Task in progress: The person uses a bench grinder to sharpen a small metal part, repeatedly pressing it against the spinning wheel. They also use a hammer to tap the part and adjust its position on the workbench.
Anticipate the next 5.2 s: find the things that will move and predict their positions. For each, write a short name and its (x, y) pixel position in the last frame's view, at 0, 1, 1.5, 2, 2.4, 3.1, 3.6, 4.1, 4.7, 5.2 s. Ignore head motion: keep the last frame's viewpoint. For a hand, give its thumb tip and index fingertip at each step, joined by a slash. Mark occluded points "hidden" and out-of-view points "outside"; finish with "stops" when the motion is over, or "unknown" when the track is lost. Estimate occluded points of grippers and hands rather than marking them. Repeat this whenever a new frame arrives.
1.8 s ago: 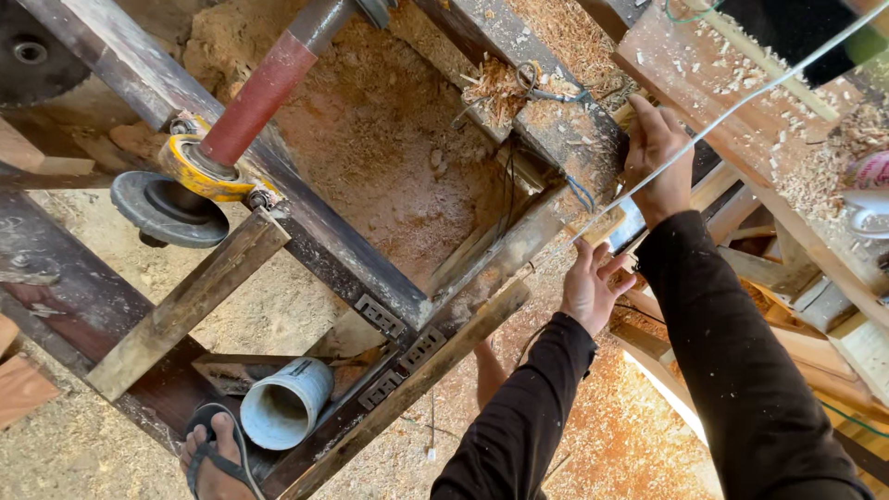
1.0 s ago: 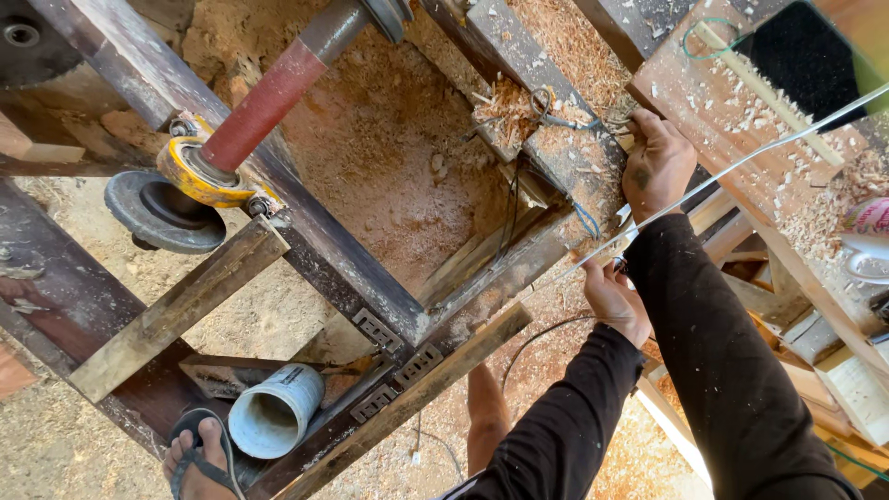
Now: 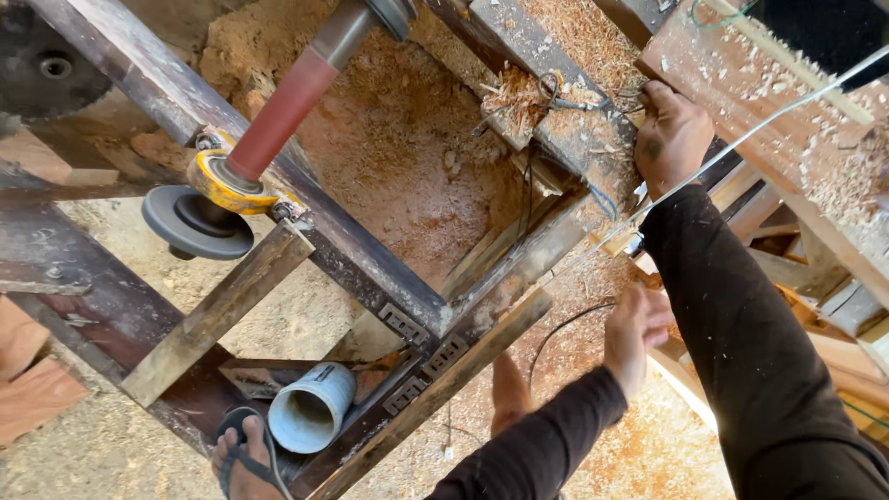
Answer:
small slotted metal planer blade: (404, 325) (404, 325) (404, 325) (404, 325) (404, 325) (404, 325) (404, 325) (398, 328) (331, 397) (268, 373)
left hand: (633, 273)/(665, 284) outside outside outside outside (61, 389)/(78, 387) (331, 388)/(329, 384) (366, 317)/(374, 303) (276, 418)/(274, 392) (198, 395)/(202, 383)
right hand: (640, 69)/(635, 55) outside outside outside outside (198, 481)/(175, 469) (423, 425)/(428, 417) (398, 437)/(403, 432) (341, 412)/(345, 397) (284, 372)/(287, 362)

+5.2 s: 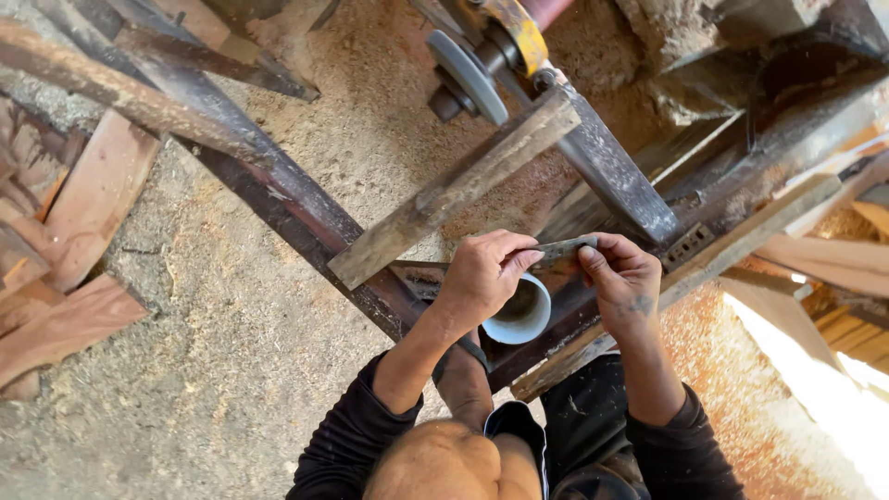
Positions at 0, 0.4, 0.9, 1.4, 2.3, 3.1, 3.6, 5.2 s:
small slotted metal planer blade: (560, 250) (485, 154) (485, 140) (495, 131) (504, 121) (541, 217) (539, 261) hidden
left hand: (539, 254)/(535, 245) (469, 162)/(466, 165) (469, 149)/(464, 152) (480, 139)/(470, 145) (483, 134)/(475, 138) (522, 223)/(524, 208) (509, 275)/(516, 258) (499, 292)/(491, 284)
right hand: (585, 248)/(582, 239) (560, 161)/(562, 151) (546, 127)/(548, 103) (516, 119)/(517, 97) (499, 102)/(506, 79) (574, 197)/(574, 191) (561, 249)/(568, 241) outside

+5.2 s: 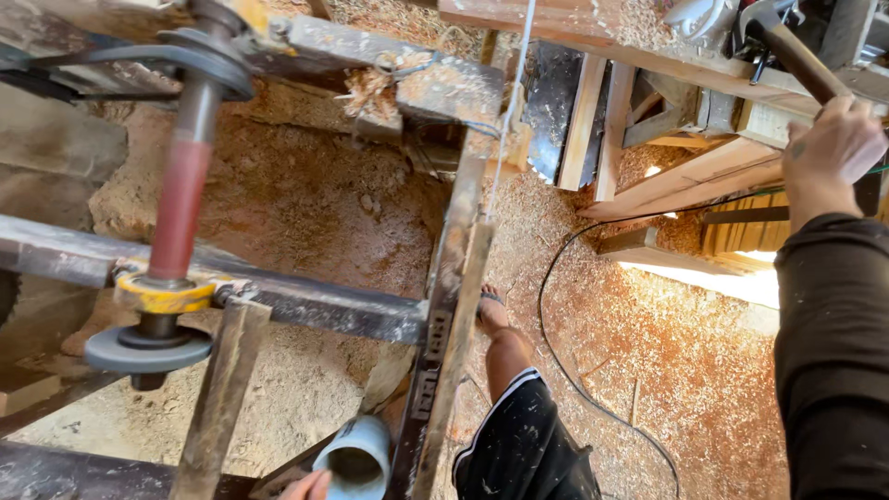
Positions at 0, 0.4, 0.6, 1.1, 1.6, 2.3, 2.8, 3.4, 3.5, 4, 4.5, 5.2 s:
claw hammer with wooden handle: (797, 58) (793, 43) (797, 34) (473, 321) outside outside outside outside outside outside outside outside
left hand: (327, 463)/(321, 456) (295, 475)/(288, 471) (293, 476)/(288, 473) (312, 477)/(311, 472) outside outside outside outside outside outside outside outside
right hand: (781, 115)/(846, 100) (767, 91)/(811, 58) (765, 87)/(807, 59) (507, 305)/(522, 285) outside outside/(184, 497) outside/(191, 492) outside outside outside (375, 479)/(377, 475) (378, 492)/(380, 480)

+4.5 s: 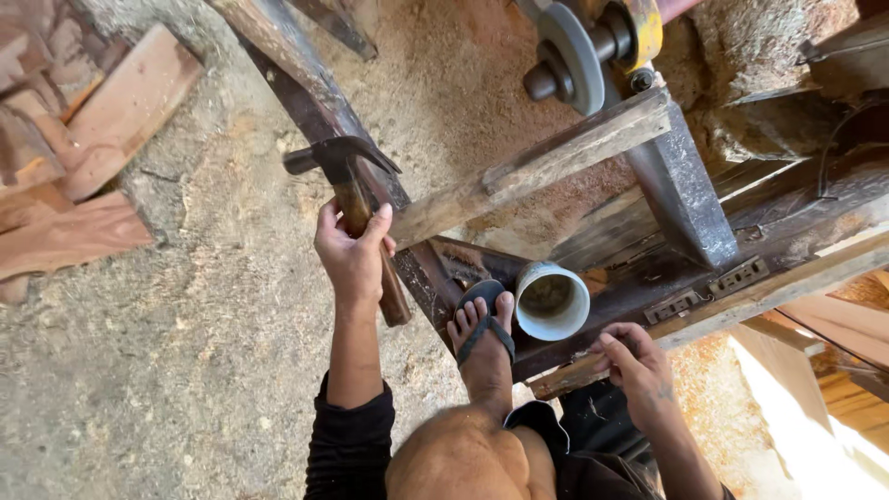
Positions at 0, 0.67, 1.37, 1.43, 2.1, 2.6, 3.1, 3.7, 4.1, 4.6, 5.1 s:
small slotted metal planer blade: hidden hidden hidden hidden hidden hidden hidden (599, 191) (579, 130) stops
claw hammer with wooden handle: (357, 215) (482, 263) (723, 346) (756, 350) outside outside hidden hidden hidden hidden hidden
left hand: (388, 211)/(366, 202) (474, 229)/(466, 221) (760, 390)/(776, 329) (750, 390)/(767, 332) (538, 310)/(537, 286) (544, 306)/(540, 286) (669, 298)/(659, 276) (589, 198)/(584, 188) (557, 140)/(552, 141) (558, 137)/(549, 140) (563, 139)/(544, 145)
right hand: (610, 340)/(604, 337) (621, 353)/(618, 345) (650, 382)/(663, 366) (682, 381)/(692, 371) outside outside unknown

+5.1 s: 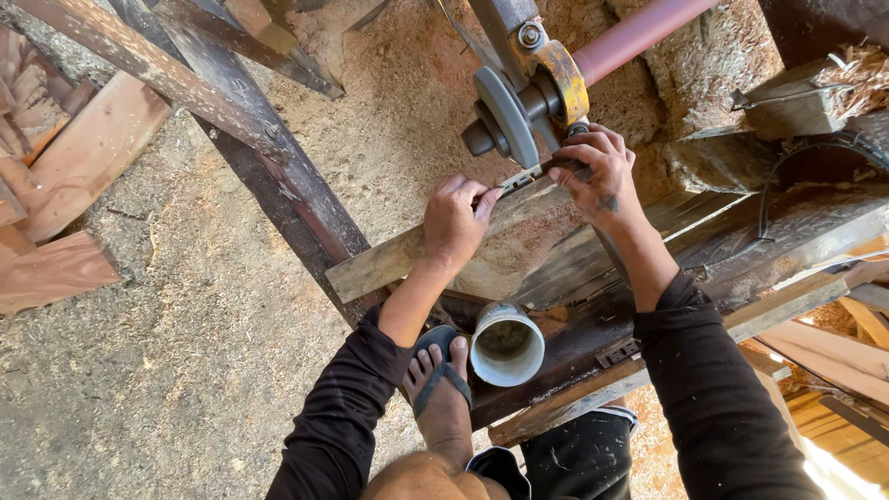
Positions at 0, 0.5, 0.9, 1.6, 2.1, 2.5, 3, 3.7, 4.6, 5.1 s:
small slotted metal planer blade: (521, 181) (532, 171) (539, 171) (547, 163) (527, 175) (519, 177) (517, 181) (519, 180) (545, 166) (536, 171)
left hand: (502, 192)/(485, 197) (524, 180)/(507, 187) (504, 186)/(490, 188) (501, 186)/(491, 187) (526, 184)/(510, 181) (514, 186)/(501, 185) (503, 192)/(488, 192) (508, 190)/(494, 193) (506, 188)/(491, 184) (523, 184)/(505, 179)
right hand: (549, 177)/(556, 154) (542, 170)/(551, 151) (552, 162)/(565, 144) (562, 155)/(572, 137) (545, 172)/(555, 151) (531, 180)/(565, 133) (526, 189)/(565, 133) (531, 184)/(550, 149) (560, 158)/(573, 138) (551, 164)/(562, 144)

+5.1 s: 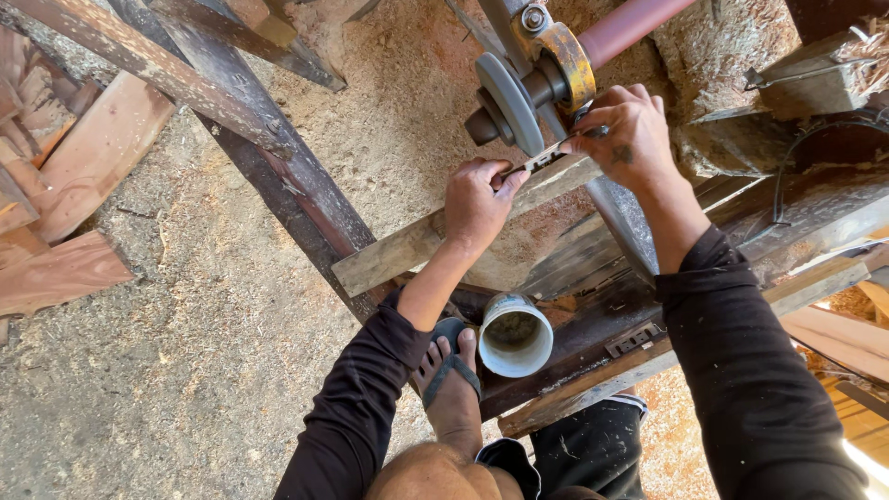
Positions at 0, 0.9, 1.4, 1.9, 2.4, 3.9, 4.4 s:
small slotted metal planer blade: (543, 158) (515, 176) (544, 267) (542, 283) (519, 305) hidden (511, 306)
left hand: (530, 172)/(511, 167) (501, 186)/(489, 186) (506, 276)/(514, 266) (514, 294)/(517, 285) (539, 323)/(538, 316) (518, 355)/(515, 357) (516, 290)/(515, 286)
right hand: (558, 151)/(569, 130) (572, 213)/(577, 202) (576, 275)/(585, 252) (570, 286)/(576, 265) (617, 302)/(619, 286) (537, 330)/(537, 318) (564, 284)/(559, 271)

